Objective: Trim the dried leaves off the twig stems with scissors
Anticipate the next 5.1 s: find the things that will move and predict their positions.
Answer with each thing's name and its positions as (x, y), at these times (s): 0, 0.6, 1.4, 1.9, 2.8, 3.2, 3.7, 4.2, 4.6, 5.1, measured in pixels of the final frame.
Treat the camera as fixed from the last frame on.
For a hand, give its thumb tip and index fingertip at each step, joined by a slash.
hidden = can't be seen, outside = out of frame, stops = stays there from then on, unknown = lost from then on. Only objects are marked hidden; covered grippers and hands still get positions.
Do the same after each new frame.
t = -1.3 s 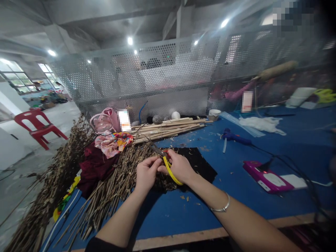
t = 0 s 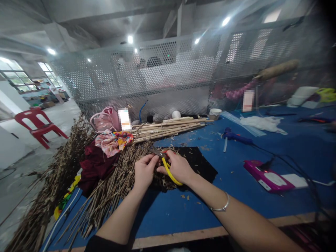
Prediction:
red and yellow handled scissors: (163, 160) (165, 158) (165, 159) (164, 160) (164, 159) (166, 159) (167, 159) (169, 152) (171, 158) (168, 159)
single dried twig: (152, 147) (154, 145) (153, 146) (153, 147) (152, 146) (153, 146) (154, 146) (160, 140) (161, 145) (158, 148)
left hand: (158, 157)/(160, 158) (161, 158)/(162, 157) (160, 158)/(161, 156) (159, 157)/(160, 160) (158, 157)/(160, 156) (159, 158)/(162, 159) (160, 158)/(163, 158) (163, 148)/(165, 145) (166, 156)/(168, 151) (164, 157)/(166, 155)
right hand: (158, 169)/(164, 158) (159, 165)/(167, 158) (158, 166)/(166, 159) (157, 169)/(164, 157) (159, 166)/(165, 157) (160, 168)/(165, 156) (161, 168)/(167, 157) (161, 161)/(167, 147) (162, 167)/(170, 154) (161, 168)/(169, 157)

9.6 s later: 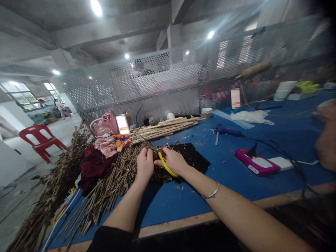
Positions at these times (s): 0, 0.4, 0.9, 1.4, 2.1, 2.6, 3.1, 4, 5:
red and yellow handled scissors: (160, 155) (161, 156) (160, 156) (161, 155) (164, 154) (173, 145) (173, 143) (177, 142) (175, 144)
large bunch of twig stems: (113, 183) (113, 183) (113, 183) (113, 183) (113, 183) (113, 183) (113, 183) (113, 183) (106, 184)
left hand: (151, 148)/(154, 153) (153, 149)/(156, 153) (149, 150)/(152, 153) (151, 150)/(155, 149) (150, 148)/(152, 152) (154, 150)/(153, 154) (159, 153)/(156, 147) (159, 158)/(155, 146) (128, 159)/(127, 159)
right hand: (154, 162)/(162, 155) (154, 163)/(160, 152) (155, 165)/(162, 154) (155, 166)/(162, 153) (156, 158)/(165, 158) (179, 134)/(167, 151) (171, 136)/(166, 149) (175, 136)/(165, 146) (164, 145)/(166, 147)

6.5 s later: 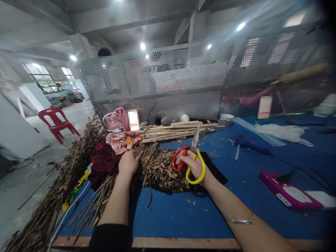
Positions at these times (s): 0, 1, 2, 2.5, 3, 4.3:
red and yellow handled scissors: (191, 157) (218, 148) (212, 148) (194, 155) (170, 175) hidden
small bundle of dried twigs: hidden hidden (143, 153) (146, 158) (153, 160) (153, 157)
heap of dried leaf clippings: (164, 172) (184, 166) (175, 160) stops
left hand: (139, 156)/(138, 154) (187, 182)/(173, 154) (137, 157)/(139, 155) (151, 155)/(148, 154) (153, 153)/(154, 149) (153, 152)/(155, 150)
right hand: (179, 156)/(181, 157) (206, 143)/(208, 148) (198, 145)/(200, 150) (183, 154)/(185, 160) (171, 169)/(165, 185) unknown

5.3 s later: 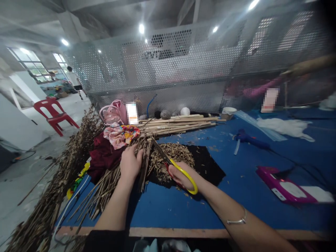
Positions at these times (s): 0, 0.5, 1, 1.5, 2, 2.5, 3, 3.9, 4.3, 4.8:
red and yellow handled scissors: (174, 167) (175, 178) (185, 167) (186, 162) (186, 160) (188, 160) (189, 161) stops
small bundle of dried twigs: (146, 162) (145, 166) (145, 166) (147, 156) (143, 158) (144, 154) (137, 151) hidden hidden hidden
large bunch of twig stems: (112, 178) (112, 178) (112, 178) (112, 178) (112, 178) (112, 178) (116, 179) (121, 172) stops
left hand: (144, 150)/(139, 144) (147, 149)/(148, 148) (90, 152)/(105, 161) (149, 171)/(148, 171) (145, 158)/(143, 166) (149, 164)/(145, 155) (133, 164)/(130, 154) (146, 172)/(147, 172) (146, 159)/(147, 166) (146, 153)/(147, 158)
right hand: (169, 165)/(176, 177) (177, 174)/(172, 187) (193, 160)/(182, 179) (194, 156)/(182, 171) (190, 156)/(181, 169) (187, 155)/(180, 168) (187, 156)/(180, 169) (184, 155)/(179, 168) stops

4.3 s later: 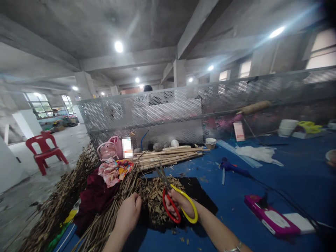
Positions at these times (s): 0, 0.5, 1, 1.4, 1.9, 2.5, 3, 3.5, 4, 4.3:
red and yellow handled scissors: (172, 194) (172, 195) (173, 194) (177, 187) (183, 182) (193, 173) (190, 173) (197, 184) (186, 180) (186, 180)
large bunch of twig stems: (115, 209) (115, 209) (115, 209) (115, 209) (115, 209) (115, 209) (115, 209) (107, 214) (104, 213) (104, 212)
heap of dried leaf clippings: (158, 200) (158, 200) (158, 200) (158, 200) (158, 200) (170, 197) (170, 198) (163, 204) stops
left hand: (138, 197)/(140, 205) (138, 189)/(140, 195) (141, 189)/(135, 182) (116, 231)/outside (119, 244)/(116, 236) (158, 190)/(154, 179) (177, 203)/(168, 181) (133, 202)/(130, 190) (124, 197)/(127, 189) (123, 196)/(126, 189)
right hand: (172, 188)/(169, 204) (171, 189)/(169, 205) (172, 188)/(170, 203) (177, 180)/(174, 195) (184, 173)/(179, 185) (195, 164)/(188, 175) (184, 170)/(188, 177) (197, 186)/(204, 186) (141, 187)/(135, 178) (149, 183)/(144, 182)

